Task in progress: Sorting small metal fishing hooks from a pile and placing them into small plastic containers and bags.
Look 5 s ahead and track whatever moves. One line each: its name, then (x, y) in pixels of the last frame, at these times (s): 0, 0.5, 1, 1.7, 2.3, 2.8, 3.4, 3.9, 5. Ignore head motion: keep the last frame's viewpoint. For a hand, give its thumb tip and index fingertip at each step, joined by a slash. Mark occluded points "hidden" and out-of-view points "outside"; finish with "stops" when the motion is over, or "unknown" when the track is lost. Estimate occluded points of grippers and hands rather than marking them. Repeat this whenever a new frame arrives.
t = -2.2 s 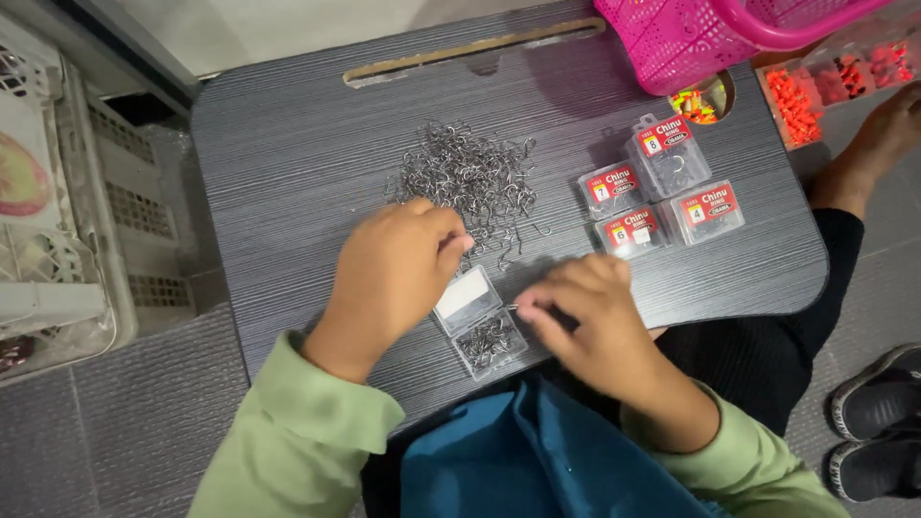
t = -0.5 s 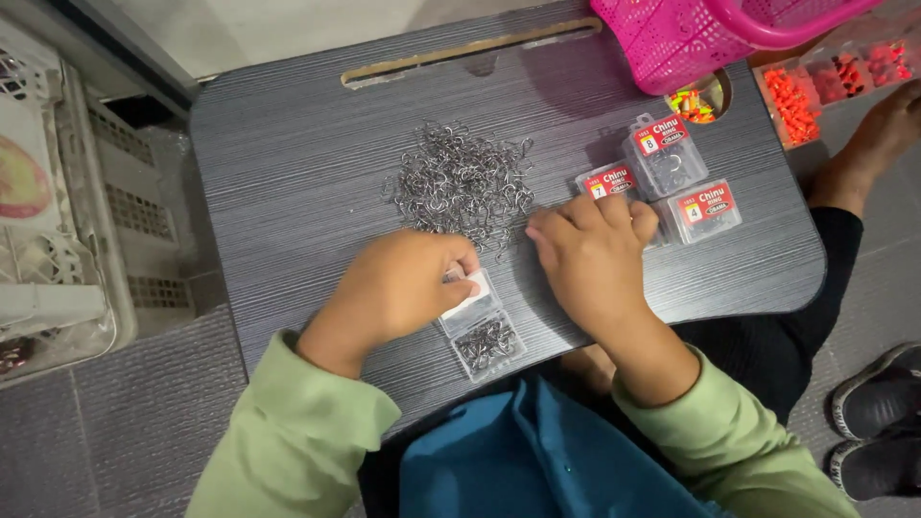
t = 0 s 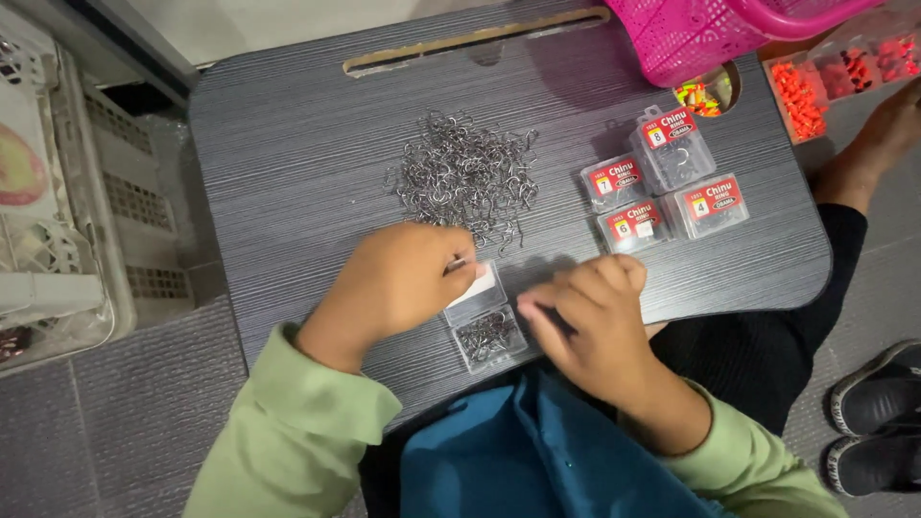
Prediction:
open clear plastic hook box: (482, 318) (469, 328) (456, 327) stops
small metal fishing hook: hidden (515, 232) (515, 232) (515, 232) (524, 244) (531, 269) hidden hidden hidden
left hand: (469, 263)/(457, 280) (444, 279)/(428, 297) (435, 275)/(421, 291) (425, 273)/(420, 286) (425, 262)/(421, 284) (426, 265)/(420, 283) (428, 250)/(430, 256) (416, 243)/(426, 227) (416, 236)/(424, 235)
right hand: (518, 306)/(520, 297) (501, 286)/(503, 278) (496, 277)/(504, 271) (507, 273)/(508, 259) (528, 264)/(528, 253) (526, 274)/(537, 271) (498, 310)/(502, 298) (523, 240)/(527, 234) (511, 243)/(510, 232)

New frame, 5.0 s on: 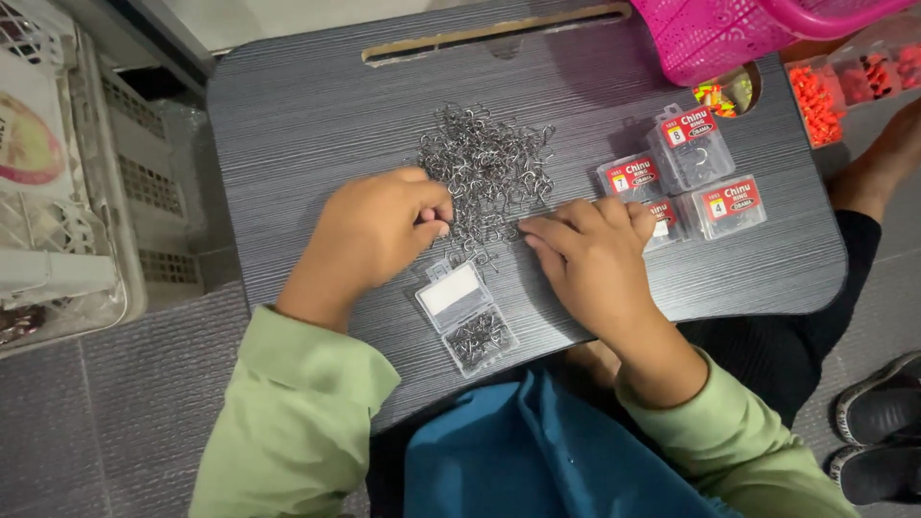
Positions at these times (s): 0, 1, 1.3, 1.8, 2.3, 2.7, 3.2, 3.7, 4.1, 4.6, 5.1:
small metal fishing hook: hidden (513, 237) (516, 244) (510, 316) hidden hidden hidden hidden hidden hidden hidden
small metal fishing hook: hidden hidden hidden hidden (518, 227) (515, 256) hidden hidden hidden hidden hidden
right hand: (527, 239)/(527, 227) (523, 261)/(523, 251) (519, 244)/(524, 242) (516, 316)/(521, 311) (522, 234)/(527, 222) (519, 259)/(525, 251) (545, 274)/(543, 270) (524, 322)/(515, 306) (528, 268)/(536, 264) (546, 264)/(552, 264) (522, 306)/(524, 297)

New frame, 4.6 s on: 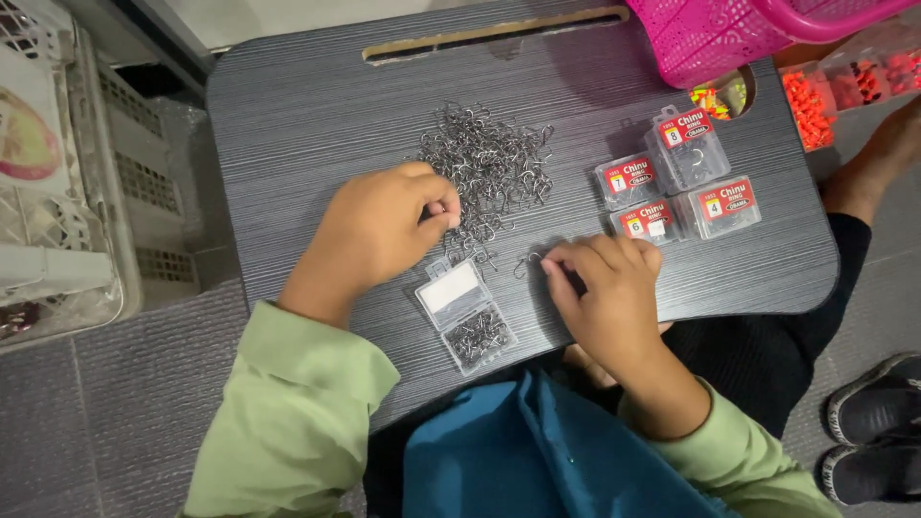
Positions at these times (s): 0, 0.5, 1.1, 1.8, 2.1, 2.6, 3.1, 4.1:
small metal fishing hook: hidden hidden hidden (471, 223) (483, 222) (484, 207) (503, 262) hidden
left hand: (445, 223)/(447, 223) (445, 222)/(447, 224) (447, 220)/(450, 220) (452, 223)/(464, 218) (462, 227)/(473, 220) (464, 222)/(471, 215) (459, 211)/(465, 206) (451, 203)/(460, 191)
right hand: (543, 261)/(550, 261) (520, 301)/(522, 292) (521, 261)/(527, 257) (506, 292)/(505, 276) (477, 236)/(490, 216) (485, 212)/(488, 208) (515, 270)/(512, 268) (522, 278)/(529, 275)

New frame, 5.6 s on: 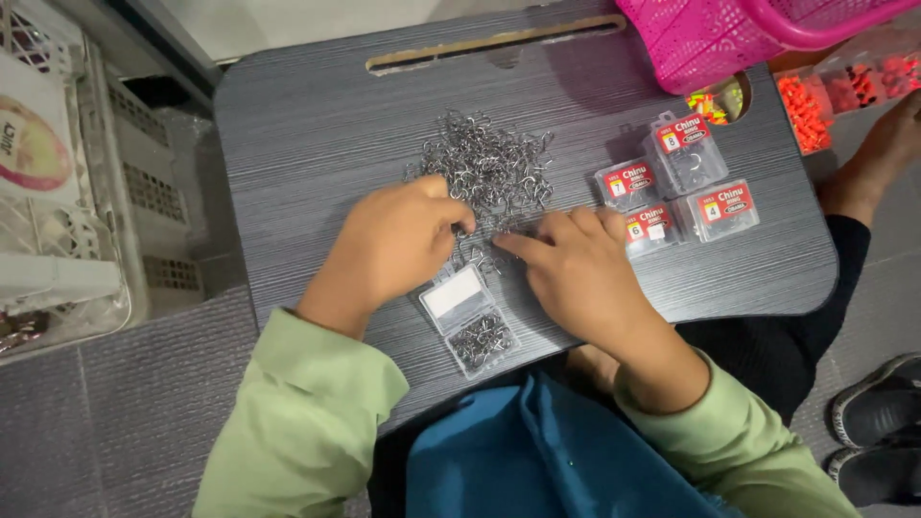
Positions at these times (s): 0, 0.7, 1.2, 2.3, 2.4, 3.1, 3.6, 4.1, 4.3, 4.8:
small metal fishing hook: hidden hidden hidden hidden (522, 220) (542, 248) (489, 323) hidden hidden hidden
left hand: (442, 226)/(466, 230) (458, 231)/(491, 242) (466, 240)/(490, 249) (449, 210)/(454, 205) stops
right hand: (534, 260)/(506, 244) (554, 268)/(527, 251) (534, 268)/(535, 252) (530, 248)/(529, 232) (527, 238)/(528, 221) (548, 247)/(553, 244) (496, 334)/(496, 324) (529, 243)/(534, 236) (531, 241)/(539, 237) (519, 298)/(524, 292)

